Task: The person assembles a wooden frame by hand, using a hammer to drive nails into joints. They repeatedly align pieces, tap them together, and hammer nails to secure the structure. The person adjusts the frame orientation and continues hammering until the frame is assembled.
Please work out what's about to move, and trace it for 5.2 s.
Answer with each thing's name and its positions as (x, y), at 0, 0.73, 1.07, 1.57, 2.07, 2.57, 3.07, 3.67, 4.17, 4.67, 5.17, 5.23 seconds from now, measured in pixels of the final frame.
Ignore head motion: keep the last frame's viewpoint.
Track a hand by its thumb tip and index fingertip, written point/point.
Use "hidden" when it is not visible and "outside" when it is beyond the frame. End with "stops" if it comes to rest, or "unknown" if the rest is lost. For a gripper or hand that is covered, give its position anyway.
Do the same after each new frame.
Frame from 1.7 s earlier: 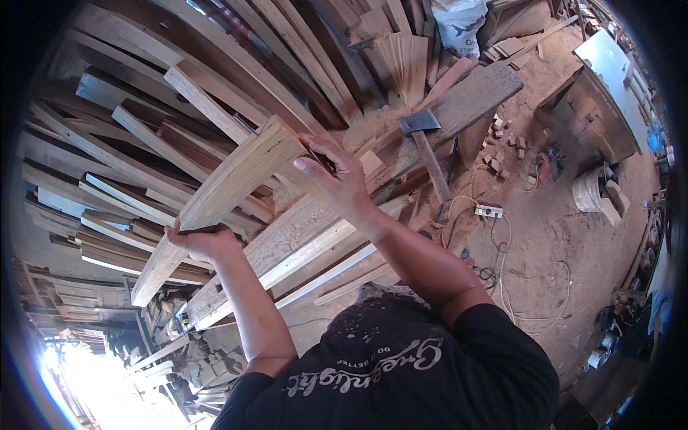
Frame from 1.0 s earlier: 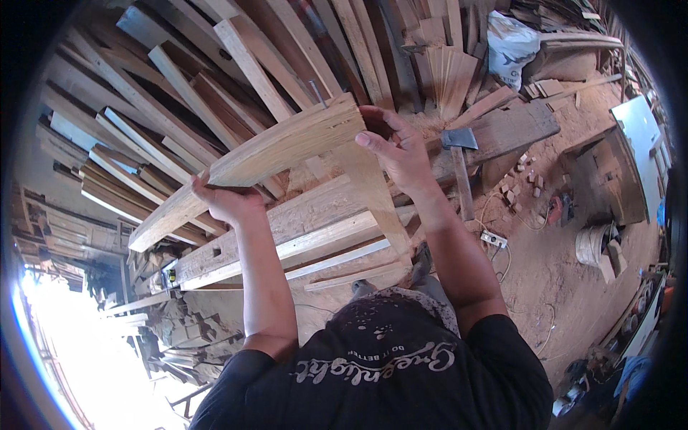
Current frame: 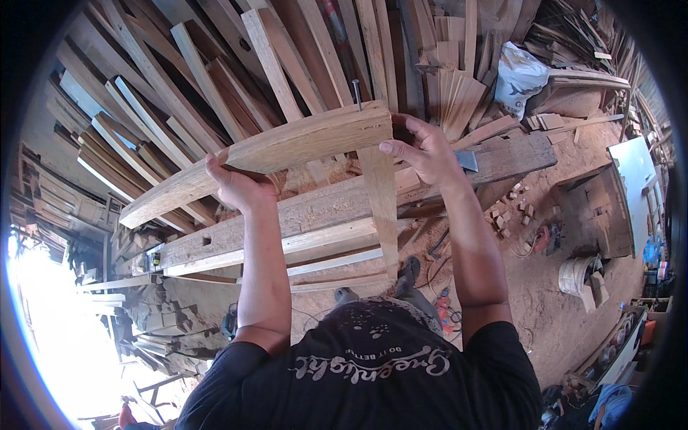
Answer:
wooden frame with curved beam: (285, 146) (282, 146) (281, 147) (248, 151) (351, 130) stops
left hand: (207, 156)/(223, 152) (209, 156)/(223, 152) (235, 171)/(260, 170) (360, 153)/(332, 121) (353, 156)/(331, 122) (358, 156)/(328, 124) (355, 154)/(328, 124) (351, 154)/(326, 125) (347, 155)/(328, 124) (353, 157)/(330, 123) stops
right hand: (382, 146)/(382, 119) (381, 92)/(362, 102) (384, 95)/(368, 104) (381, 97)/(366, 103) (387, 140)/(384, 116) (372, 160)/(381, 136) (374, 160)/(382, 138) (373, 160)/(382, 138) (375, 160)/(382, 134) (376, 160)/(384, 135) (383, 168)/(395, 141) (379, 160)/(393, 132)

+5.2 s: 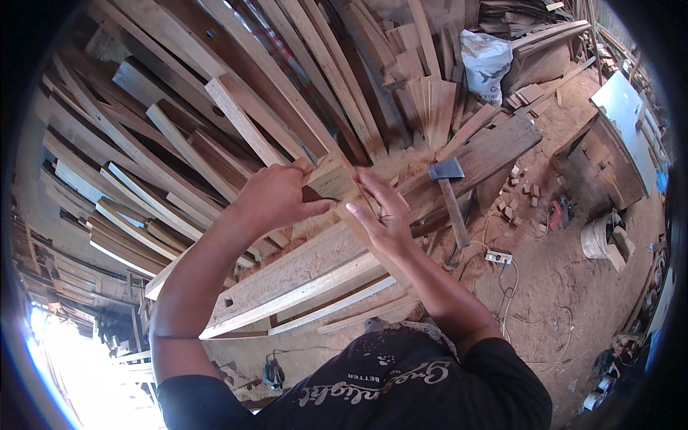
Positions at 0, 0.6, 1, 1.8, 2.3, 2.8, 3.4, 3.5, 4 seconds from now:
hatchet with wooden handle: (447, 189) (447, 189) (447, 189) (447, 189) (447, 189) (447, 189) (448, 166) (448, 132) (298, 100)
right hand: (355, 203)/(361, 174) (352, 189)/(353, 164) (351, 186)/(348, 162) (352, 186)/(349, 163) (350, 202)/(356, 170) (367, 203)/(368, 181) (443, 173)/(451, 176) (445, 145)/(450, 149) (321, 112)/(338, 81)

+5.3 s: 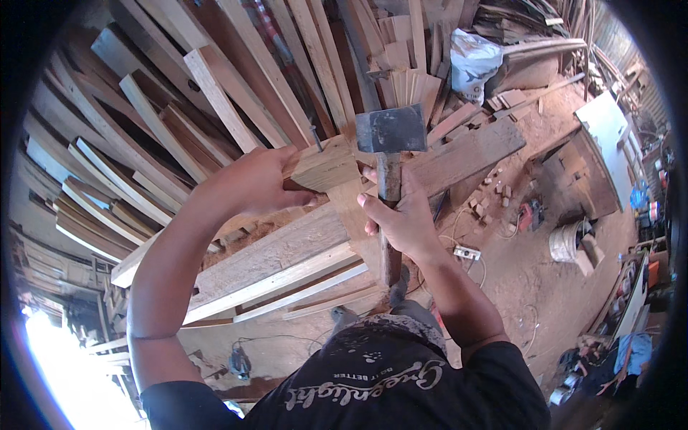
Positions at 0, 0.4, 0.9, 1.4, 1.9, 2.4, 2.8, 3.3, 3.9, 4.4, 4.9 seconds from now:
wooden frame with curved beam: (314, 170) (312, 169) (322, 164) (311, 171) (319, 169) (314, 169) (320, 166) (336, 169) (347, 166) (329, 169) (322, 168)
hatchet with wooden handle: (390, 161) (390, 161) (336, 88) (322, 8) (396, 147) (391, 161) (431, 17) (371, 97) (357, 89) (409, 162) (405, 159)
left hand: (308, 202)/(295, 172) (308, 202)/(297, 173) (318, 198)/(299, 166) (316, 201)/(296, 171) (314, 198)/(299, 168) (306, 201)/(298, 170) (311, 198)/(297, 168) (318, 202)/(304, 168) (316, 205)/(302, 175) (317, 201)/(309, 164) (312, 201)/(304, 167)
right hand: (365, 195)/(374, 172) (368, 194)/(375, 175) (360, 99)/(380, 77) (414, 16)/(433, 18) (379, 178)/(385, 162) (368, 196)/(373, 178) (433, 54)/(432, 71) (392, 95)/(408, 83) (389, 93)/(416, 80) (385, 193)/(391, 171) (379, 196)/(385, 179)

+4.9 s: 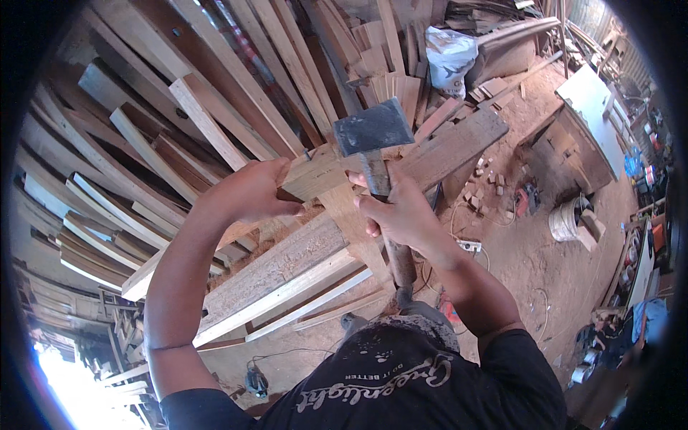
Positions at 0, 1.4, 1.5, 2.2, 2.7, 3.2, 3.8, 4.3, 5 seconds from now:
wooden frame with curved beam: (303, 177) (312, 174) (308, 174) (307, 170) (319, 165) (315, 170) (322, 173) (306, 176) (287, 182)
hatchet with wooden handle: (375, 157) (329, 50) (321, 4) outside (332, 100) (320, 93) (327, 122) (417, 174) (416, 183)
right hand: (359, 197)/(364, 181) (357, 94)/(377, 78) (362, 39)/(389, 36) outside (368, 126)/(378, 100) (385, 64)/(394, 49) (365, 139)/(383, 121) (412, 188)/(425, 168) (299, 203)/(315, 167)

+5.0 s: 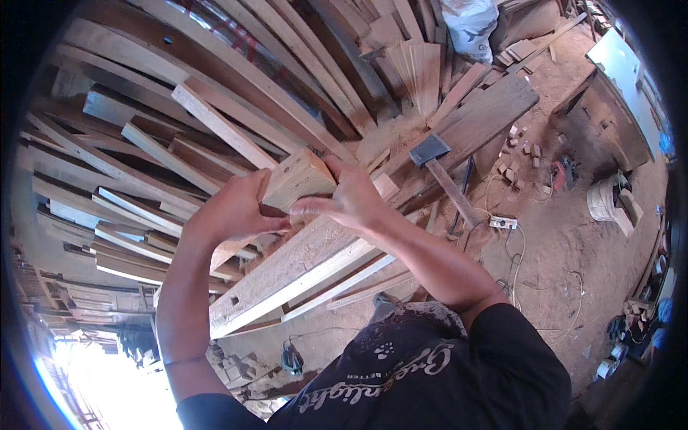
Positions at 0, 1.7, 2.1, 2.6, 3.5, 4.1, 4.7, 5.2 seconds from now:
wooden frame with curved beam: (285, 187) (263, 215) (261, 216) (270, 201) (281, 202) (283, 199) (290, 194) (277, 201)
hatchet with wooden handle: (436, 168) (436, 168) (436, 168) (436, 168) (329, 67) outside (308, 123) (441, 155)
left hand: (286, 224)/(277, 186) (270, 244)/(274, 231) (179, 262)/(197, 240) (187, 249)/(201, 237) (190, 254)/(203, 238) (189, 255)/(203, 240) (191, 249)/(204, 230) (184, 253)/(199, 237)
right hand: (296, 210)/(316, 164) (331, 186)/(329, 163) (330, 190)/(330, 162) (334, 186)/(332, 157) (347, 115)/(369, 74) (242, 33)/(307, 3) (327, 142)/(334, 92) (433, 161)/(446, 142)

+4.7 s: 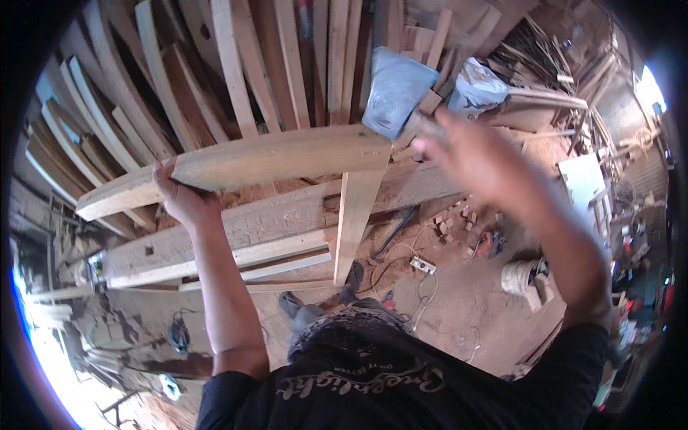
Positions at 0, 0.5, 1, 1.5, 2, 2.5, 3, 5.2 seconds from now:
wooden frame with curved beam: (258, 160) (244, 160) (237, 158) (243, 155) (230, 156) (171, 177) (165, 176) (165, 176)
hatchet with wooden handle: (414, 110) (416, 185) (416, 195) (416, 195) (416, 195) (416, 195) (416, 195) hidden
left hand: (153, 168)/(173, 154) (142, 170)/(162, 159) (144, 169)/(161, 154) (151, 161)/(170, 150) (157, 156)/(173, 152) (208, 190)/(206, 176) (284, 357)/(286, 352) unknown
right hand: (421, 134)/(438, 102) (408, 188)/(423, 177) (345, 190)/(366, 157) (333, 187)/(377, 148) (330, 168)/(376, 136) (351, 154)/(405, 142) (338, 237)/(376, 223) (272, 328)/(276, 323)

